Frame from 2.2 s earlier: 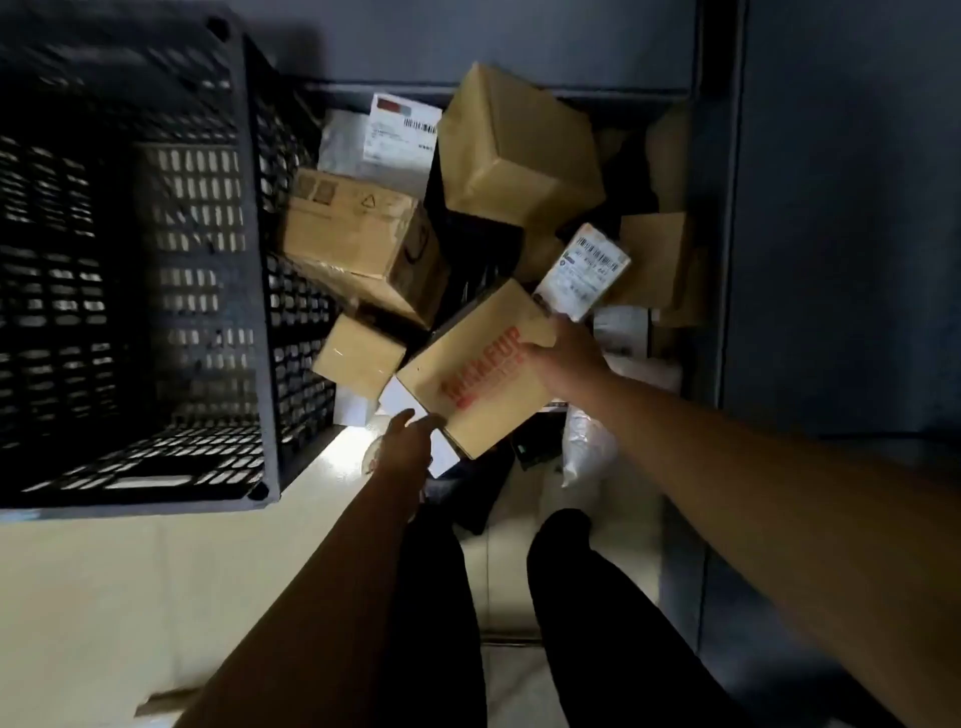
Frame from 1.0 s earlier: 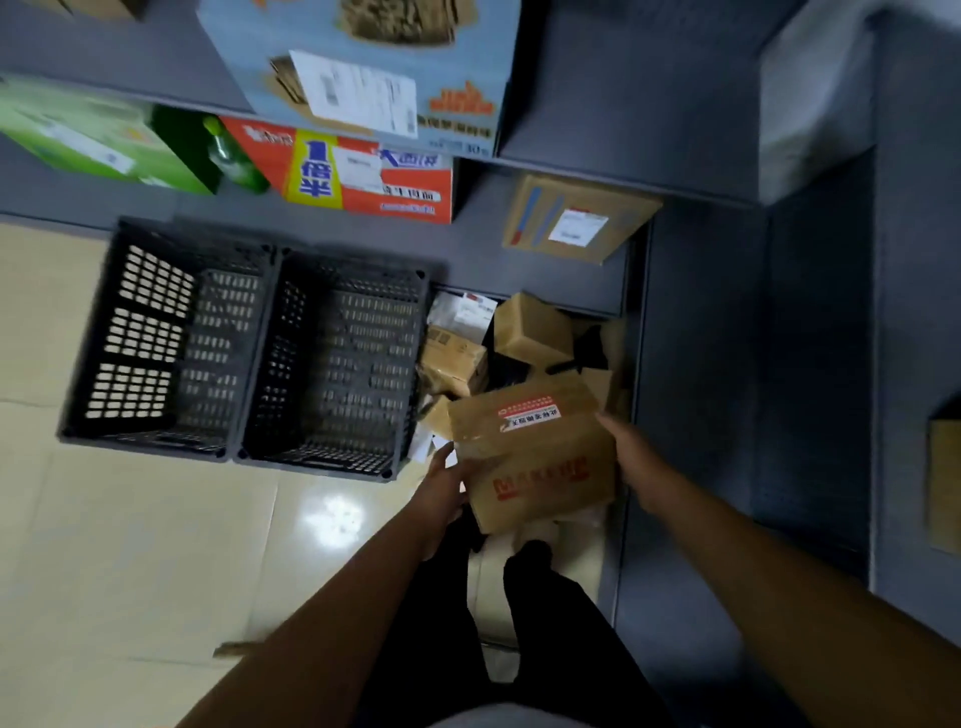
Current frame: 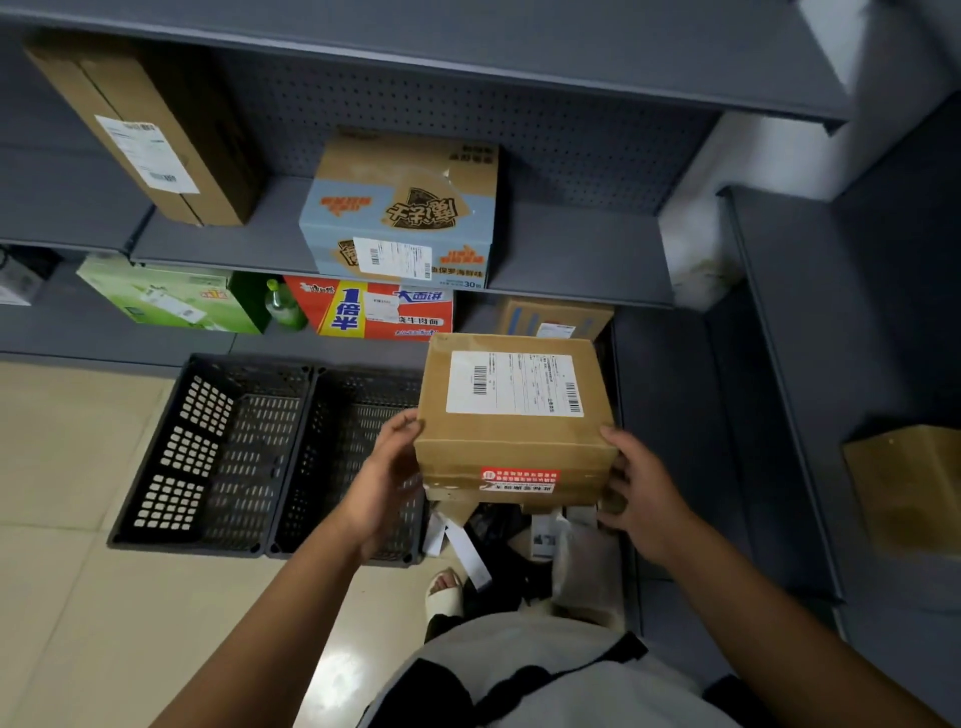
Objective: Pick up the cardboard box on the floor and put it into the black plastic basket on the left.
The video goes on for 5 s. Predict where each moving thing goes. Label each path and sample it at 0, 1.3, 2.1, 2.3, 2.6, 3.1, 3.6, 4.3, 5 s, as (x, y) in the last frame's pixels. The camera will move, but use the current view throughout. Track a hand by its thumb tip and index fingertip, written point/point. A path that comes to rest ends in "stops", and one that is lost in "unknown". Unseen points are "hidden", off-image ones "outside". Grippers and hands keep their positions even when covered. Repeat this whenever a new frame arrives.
brown cardboard box with red print and white label: (514, 416) (436, 590) outside outside outside outside outside (71, 433) (235, 433)
left hand: (421, 427)/(431, 416) outside/(301, 671) outside outside outside outside outside (12, 425)/(30, 425) (158, 416)/(174, 429)
right hand: (598, 432)/(586, 437) (531, 479)/(498, 483) outside/(27, 650) outside outside outside outside (61, 454)/(79, 478) (221, 444)/(241, 459)

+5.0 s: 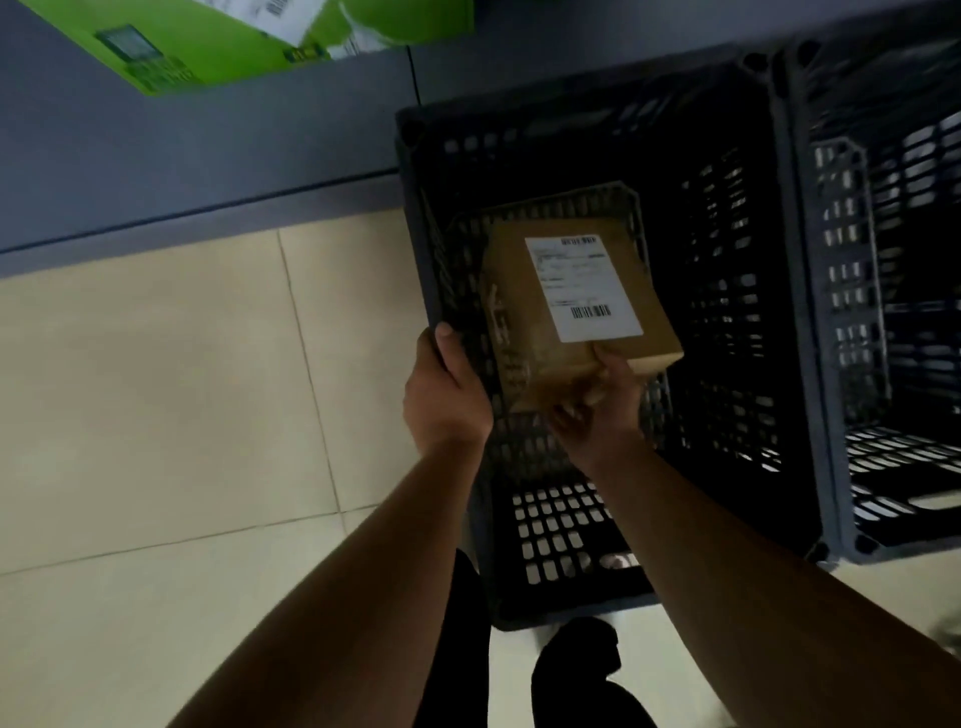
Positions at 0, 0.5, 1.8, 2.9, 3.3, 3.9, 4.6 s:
brown cardboard box with red print and white label: (575, 308) (544, 250) stops
right hand: (589, 345)/(589, 355) (539, 323)/(536, 324) unknown

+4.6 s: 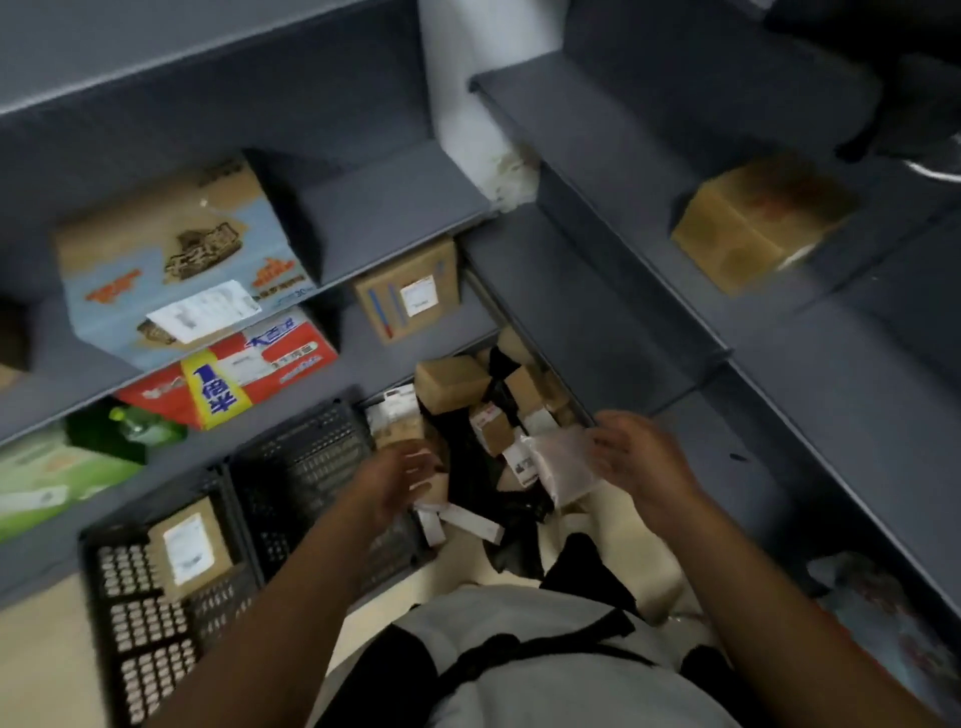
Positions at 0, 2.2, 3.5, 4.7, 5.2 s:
brown SF cardboard box with QR code: (408, 438) (414, 457) (461, 425) outside outside
left hand: (419, 450)/(432, 451) (421, 435)/(401, 454) (427, 488)/(385, 472) outside outside
right hand: (599, 419)/(590, 419) (492, 409)/(485, 413) (508, 356)/(480, 352) outside outside

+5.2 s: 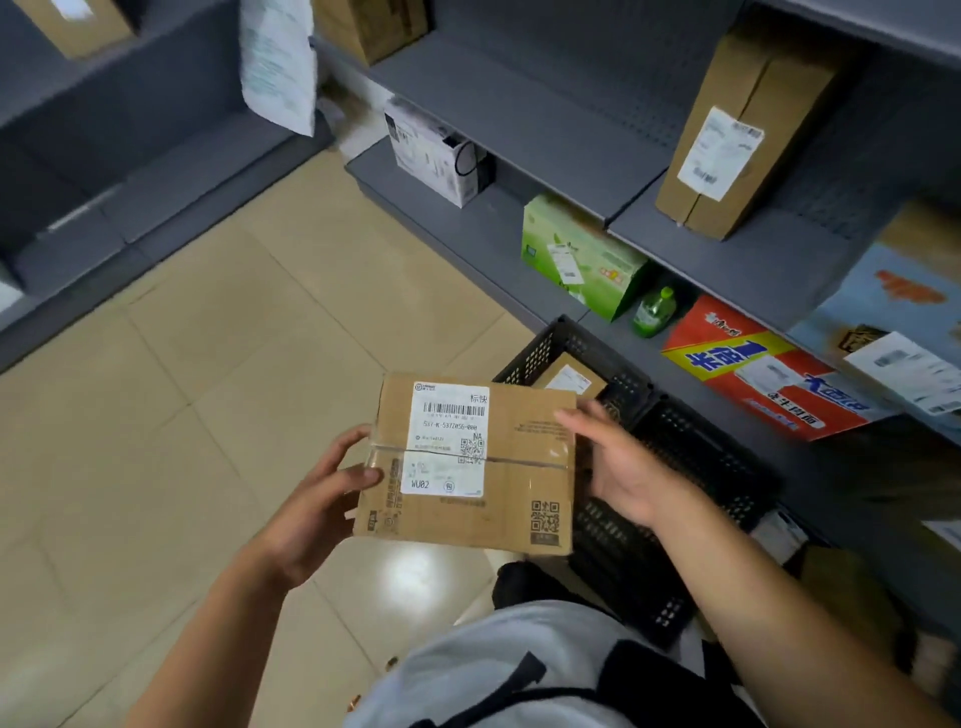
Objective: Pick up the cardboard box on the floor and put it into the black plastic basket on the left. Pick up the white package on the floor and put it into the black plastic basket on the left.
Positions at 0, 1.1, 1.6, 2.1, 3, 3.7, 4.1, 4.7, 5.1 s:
brown SF cardboard box with QR code: (470, 462) (508, 351) (459, 417) (496, 408) (587, 393) (588, 406) stops
left hand: (378, 479)/(386, 434) (418, 230)/(429, 235) (401, 285)/(411, 294) (492, 365)/(495, 367) (527, 395)/(562, 399) (538, 387)/(563, 382) (540, 388)/(563, 382) (516, 378)/(524, 380) (459, 356)/(468, 364)
right hand: (550, 419)/(545, 404) (491, 361)/(571, 381) (446, 430)/(494, 468) (490, 419)/(522, 441) (570, 401)/(598, 402) (565, 403)/(599, 411) (570, 421)/(593, 417) (518, 432)/(521, 423) (456, 485)/(466, 473)

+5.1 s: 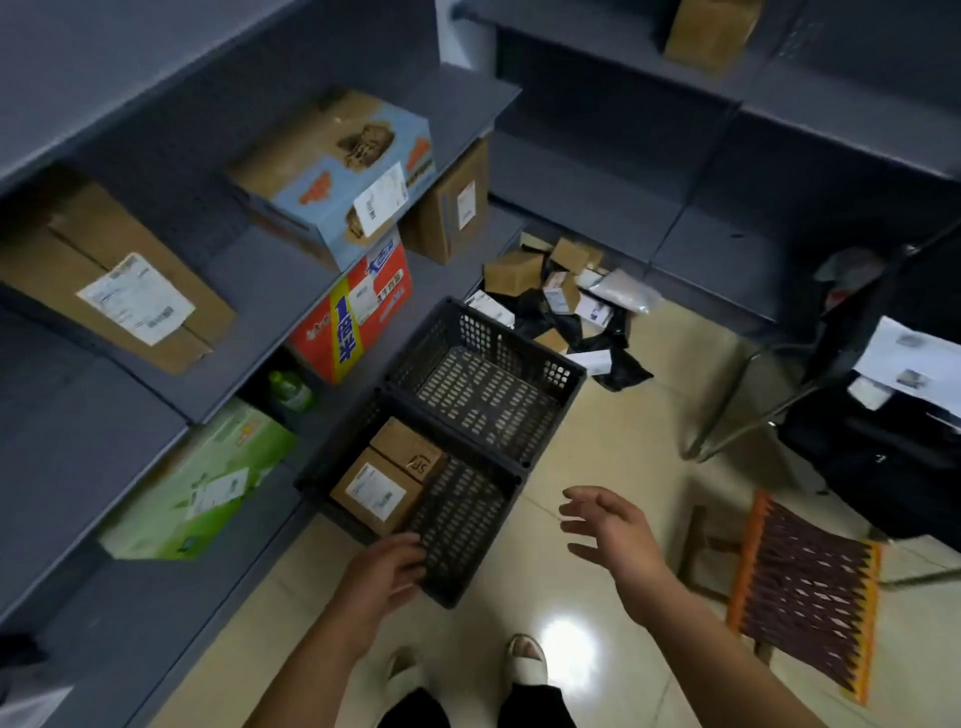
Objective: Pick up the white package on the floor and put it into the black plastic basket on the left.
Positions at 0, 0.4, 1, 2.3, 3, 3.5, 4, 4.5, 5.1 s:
white padded mailer package: (625, 291) (625, 291) (625, 291) (625, 291) (625, 291) (628, 283) (653, 186) (666, 111) (638, 114)
left hand: (415, 554)/(422, 543) (504, 480)/(509, 470) (594, 274)/(597, 278) (635, 210)/(634, 216) (622, 301)/(624, 298) (635, 306)/(635, 303) (628, 234)/(622, 232) (671, 65)/(636, 60) (684, 56)/(652, 64)
right hand: (577, 508)/(563, 500) (709, 470)/(689, 457) (787, 235)/(772, 231) (704, 155)/(703, 158) (641, 294)/(648, 286) (647, 290)/(655, 286) (670, 135)/(671, 143) outside (718, 44)/(685, 66)

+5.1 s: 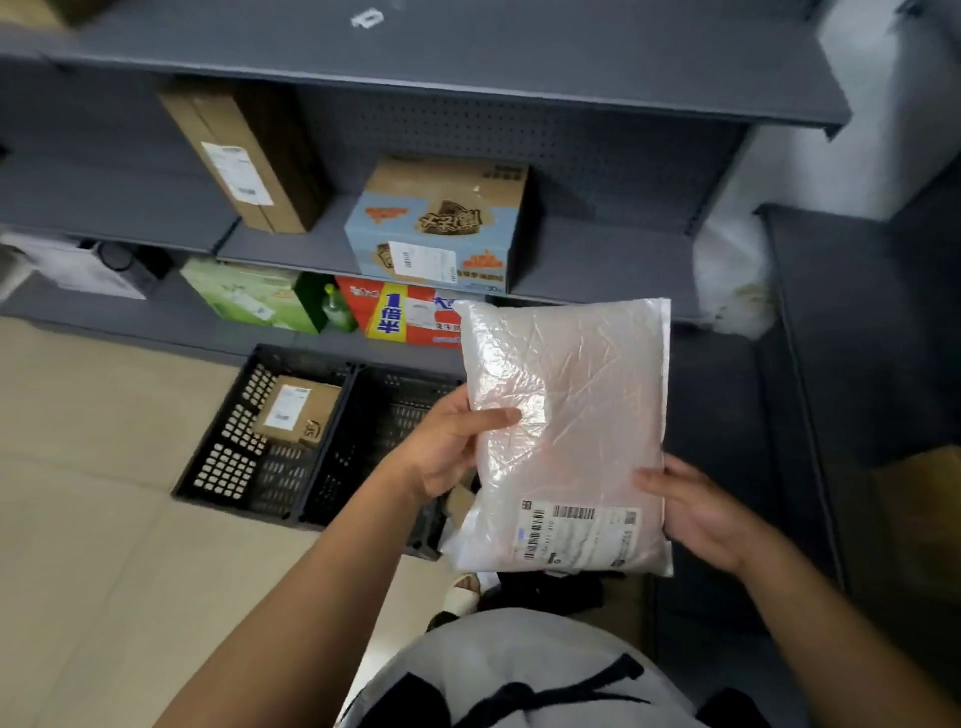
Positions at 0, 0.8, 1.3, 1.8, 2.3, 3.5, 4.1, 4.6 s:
white padded mailer package: (566, 435) (447, 449) (241, 441) (237, 374) (246, 401) (298, 479) (300, 482) (292, 483)
left hand: (516, 424)/(521, 397) (376, 476)/(367, 445) (101, 479)/(119, 446) (17, 482)/(29, 474) (5, 473)/(27, 465) (219, 420)/(216, 411) stops
right hand: (632, 479)/(614, 455) (494, 465)/(491, 447) (216, 460)/(252, 443) (204, 390)/(212, 374) (199, 409)/(227, 398) (293, 466)/(300, 450) (290, 490)/(299, 462) (256, 482)/(261, 460)

